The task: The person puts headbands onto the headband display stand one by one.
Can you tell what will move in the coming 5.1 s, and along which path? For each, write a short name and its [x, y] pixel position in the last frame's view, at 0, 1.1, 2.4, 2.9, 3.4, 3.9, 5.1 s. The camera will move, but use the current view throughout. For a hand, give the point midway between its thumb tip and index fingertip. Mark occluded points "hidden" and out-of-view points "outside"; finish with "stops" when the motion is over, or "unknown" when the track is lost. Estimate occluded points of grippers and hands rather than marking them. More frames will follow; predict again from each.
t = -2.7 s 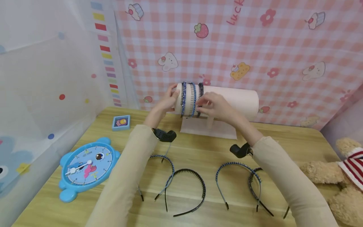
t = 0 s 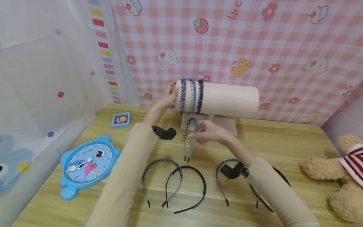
light blue beaded headband: [193, 120] [253, 124] [256, 100] [254, 101] [254, 101] [244, 100] [212, 97]
right hand: [192, 133] [248, 138] [244, 117] [248, 115] [251, 98] [237, 100] [210, 97]

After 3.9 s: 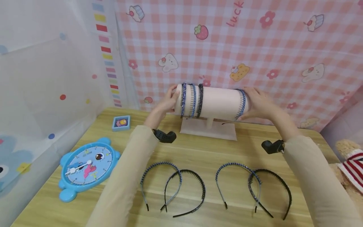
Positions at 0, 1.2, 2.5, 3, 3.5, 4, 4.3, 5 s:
light blue beaded headband: [243, 104] [212, 101] stops
dark headband with blue rhinestones: [268, 171] [268, 171] [268, 171] [273, 172] [281, 150] [285, 135] [278, 122] [261, 112]
light blue beaded headband: [236, 164] [236, 164] [236, 164] [236, 164] [243, 155] [247, 156] stops
right hand: [236, 104] [209, 100] [253, 115] [263, 167] [266, 148] [272, 131] [269, 117] [253, 104]

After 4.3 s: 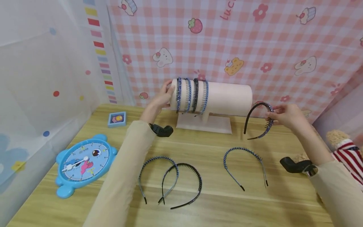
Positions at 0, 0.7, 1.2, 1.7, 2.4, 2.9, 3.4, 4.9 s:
dark headband with blue rhinestones: [269, 113] [251, 104] [251, 101] [248, 100] [242, 98] [240, 98] [226, 97] [216, 96]
right hand: [263, 111] [247, 98] [246, 99] [247, 96] [241, 93] [234, 98] [222, 96] [212, 93]

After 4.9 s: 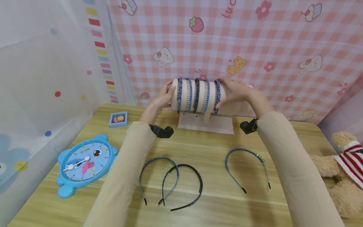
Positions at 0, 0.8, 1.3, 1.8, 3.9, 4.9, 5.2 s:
light blue beaded headband: [243, 149] [243, 149] [243, 149] [243, 149] [270, 95] [247, 101] [248, 101]
right hand: [214, 93] [211, 90] [216, 90] [240, 106] [264, 98] [248, 97] [252, 91]

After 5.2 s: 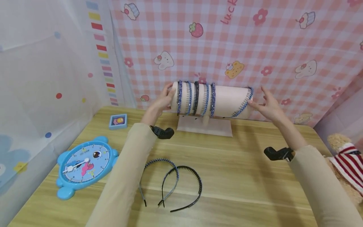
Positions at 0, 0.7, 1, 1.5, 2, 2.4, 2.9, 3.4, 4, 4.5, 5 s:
light blue beaded headband: [246, 103] [238, 102] [231, 101] [223, 100] stops
dark headband with blue rhinestones: [188, 168] [188, 168] [188, 168] [188, 168] [188, 168] [188, 168] [188, 168] [188, 168] [202, 165] [219, 161] [230, 149]
light blue beaded headband: [159, 160] [159, 160] [159, 160] [159, 160] [159, 160] [159, 160] [159, 160] [159, 160] [167, 158] [188, 154] [191, 154]
right hand: [250, 94] [234, 100] [227, 100] [220, 99] [221, 99] [226, 100] [202, 134] [186, 164] [193, 163] [209, 155] [218, 140]

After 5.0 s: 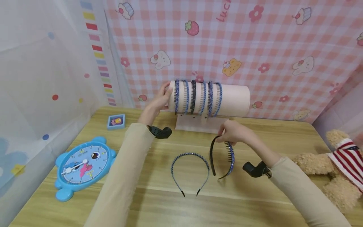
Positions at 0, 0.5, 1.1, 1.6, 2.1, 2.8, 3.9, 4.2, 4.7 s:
dark headband with blue rhinestones: [229, 147] [254, 134] [248, 106] [242, 99] [240, 99] [248, 100] [233, 99] [229, 98] [228, 98]
right hand: [216, 138] [247, 122] [248, 93] [241, 88] [239, 87] [243, 98] [227, 98] [224, 97] [229, 92]

